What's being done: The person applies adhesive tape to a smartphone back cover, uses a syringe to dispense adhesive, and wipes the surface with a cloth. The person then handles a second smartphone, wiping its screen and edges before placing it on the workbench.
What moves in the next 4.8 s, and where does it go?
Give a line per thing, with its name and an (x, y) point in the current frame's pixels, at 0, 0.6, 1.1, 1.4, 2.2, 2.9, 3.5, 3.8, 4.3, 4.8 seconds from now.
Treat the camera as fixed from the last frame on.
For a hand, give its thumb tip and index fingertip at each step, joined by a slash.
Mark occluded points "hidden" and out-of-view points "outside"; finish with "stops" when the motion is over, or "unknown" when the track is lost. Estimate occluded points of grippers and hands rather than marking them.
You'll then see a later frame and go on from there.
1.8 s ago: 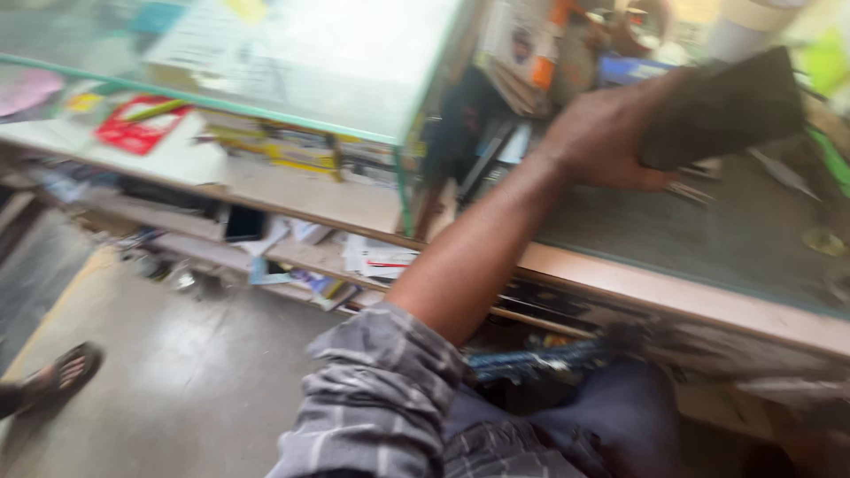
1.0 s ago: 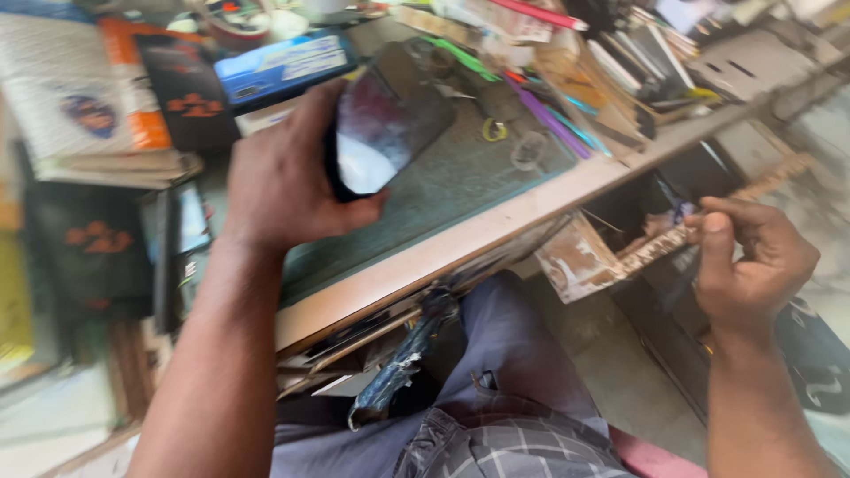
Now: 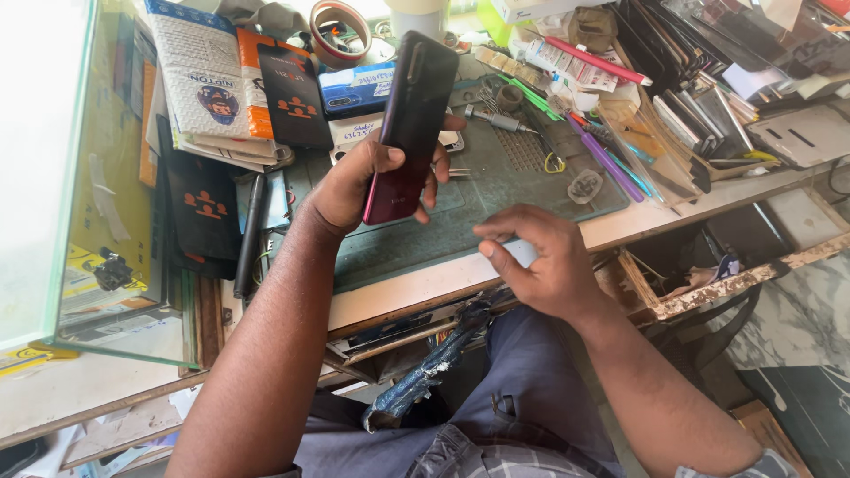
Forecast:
black and maroon smartphone: (409, 130) (414, 185) (417, 184) (432, 199) (438, 111) (399, 80) (408, 84) (419, 88) (417, 85) (421, 63)
worn wooden drawer: (737, 255) (737, 255) (664, 265) (631, 260) (590, 287) stops
small grey precision screwdriver: (501, 121) (501, 121) (501, 121) (501, 121) (501, 121) (501, 121) (501, 121) (501, 121) (501, 121) (494, 138)
left hand: (406, 158)/(453, 121) (418, 223)/(424, 205) (425, 265)/(426, 192) (429, 261)/(427, 186) (420, 147)/(400, 95) (397, 140)/(386, 140) (391, 136)/(381, 137) (389, 144)/(384, 143) (389, 137)/(378, 141) (389, 137)/(376, 139)
right hand: (482, 247)/(481, 230) (613, 252)/(610, 244) (697, 263)/(687, 235) (681, 224)/(676, 178) (501, 118)/(499, 97) (468, 81)/(453, 73) (475, 120)/(457, 88) (483, 130)/(461, 79) (470, 135)/(468, 84) (498, 151)/(512, 134)

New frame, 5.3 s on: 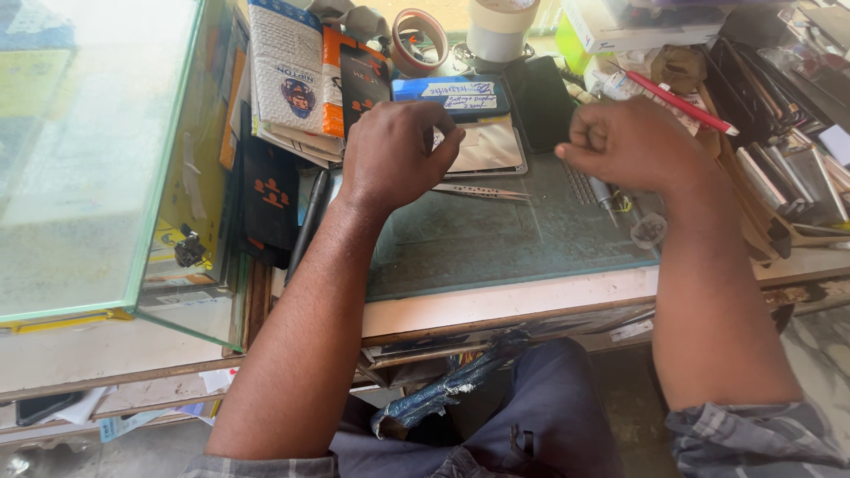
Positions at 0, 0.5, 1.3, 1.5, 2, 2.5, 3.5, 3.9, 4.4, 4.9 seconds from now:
smartphone in teal and orange case: (48, 406) (48, 406) (48, 406) (48, 406) hidden hidden (378, 401) (485, 113) (453, 76) (444, 78)
metal tweezers: (478, 193) (478, 193) (478, 193) (478, 193) (478, 193) (478, 193) (513, 164) (551, 134) (554, 158) (563, 142)
left hand: (458, 132)/(445, 136) (433, 102)/(422, 109) (413, 438)/(407, 428) (184, 395)/(185, 388) (89, 369)/(30, 368) (64, 354)/(19, 336) (335, 426)/(415, 363) (450, 97)/(495, 115) (435, 47)/(484, 65) (425, 47)/(469, 99)
right hand: (561, 158)/(585, 153) (499, 111)/(517, 105) (469, 141)/(479, 138) (471, 145)/(476, 140) (486, 139)/(495, 131) (492, 133)/(498, 123) (532, 167)/(535, 158) (569, 152)/(576, 150) (582, 170)/(580, 163) (572, 156)/(580, 150)

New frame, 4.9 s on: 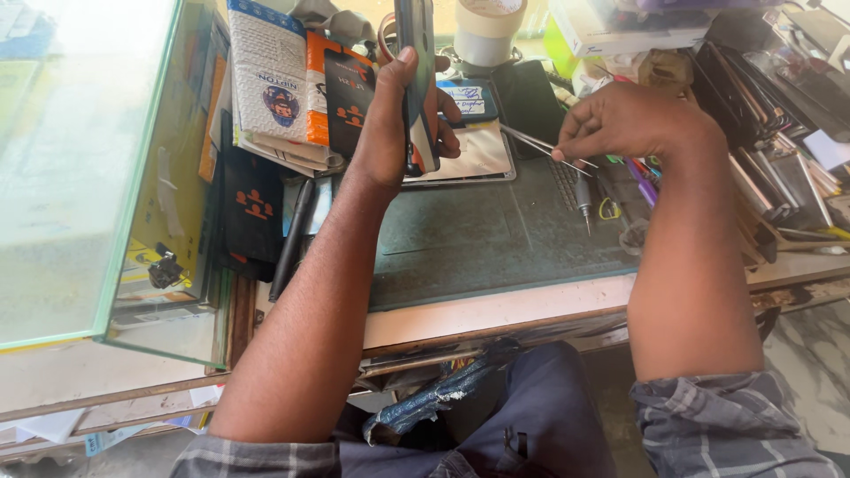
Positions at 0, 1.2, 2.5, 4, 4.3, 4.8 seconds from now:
smartphone in teal and orange case: (418, 86) (413, 96) (426, 96) (432, 99) (443, 94) (441, 92)
left hand: (399, 52)/(448, 106) (407, 61)/(448, 75) (439, 66)/(453, 76) (436, 63)/(413, 70) (407, 54)/(418, 65) (419, 56)/(422, 68)
right hand: (557, 163)/(565, 156) (512, 216)/(514, 200) (458, 36)/(459, 45) (459, 79)/(432, 56) (472, 71)/(437, 60) (468, 74)/(447, 72)

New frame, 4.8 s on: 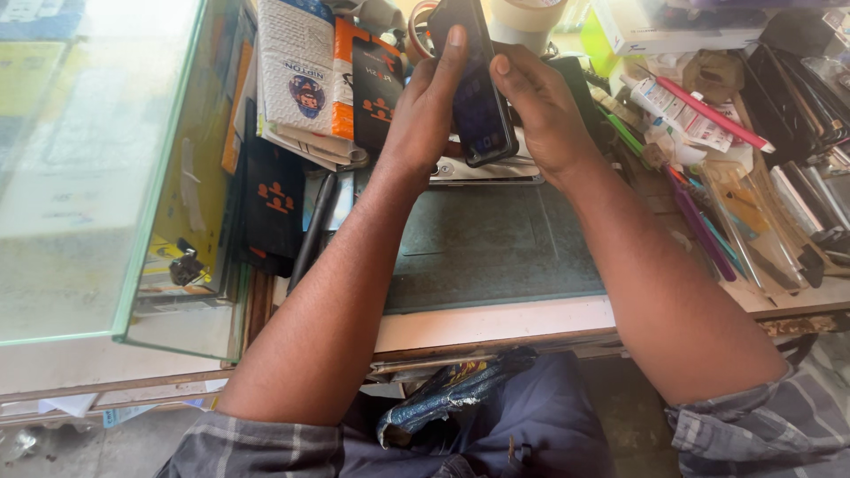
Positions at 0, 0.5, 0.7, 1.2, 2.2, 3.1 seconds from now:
smartphone in teal and orange case: (474, 82) (463, 74) (465, 72) (488, 66) (523, 45) (466, 116)
left hand: (451, 41)/(451, 53) (442, 29)/(428, 34) (442, 26)/(429, 31) (438, 29)/(463, 2) (446, 84)/(447, 45) (474, 66)/outside
right hand: (502, 62)/(478, 59) (454, 132)/(478, 30) (458, 133)/(478, 31) (532, 31)/(484, 31) (559, 12)/(519, 20) (475, 86)/(451, 96)

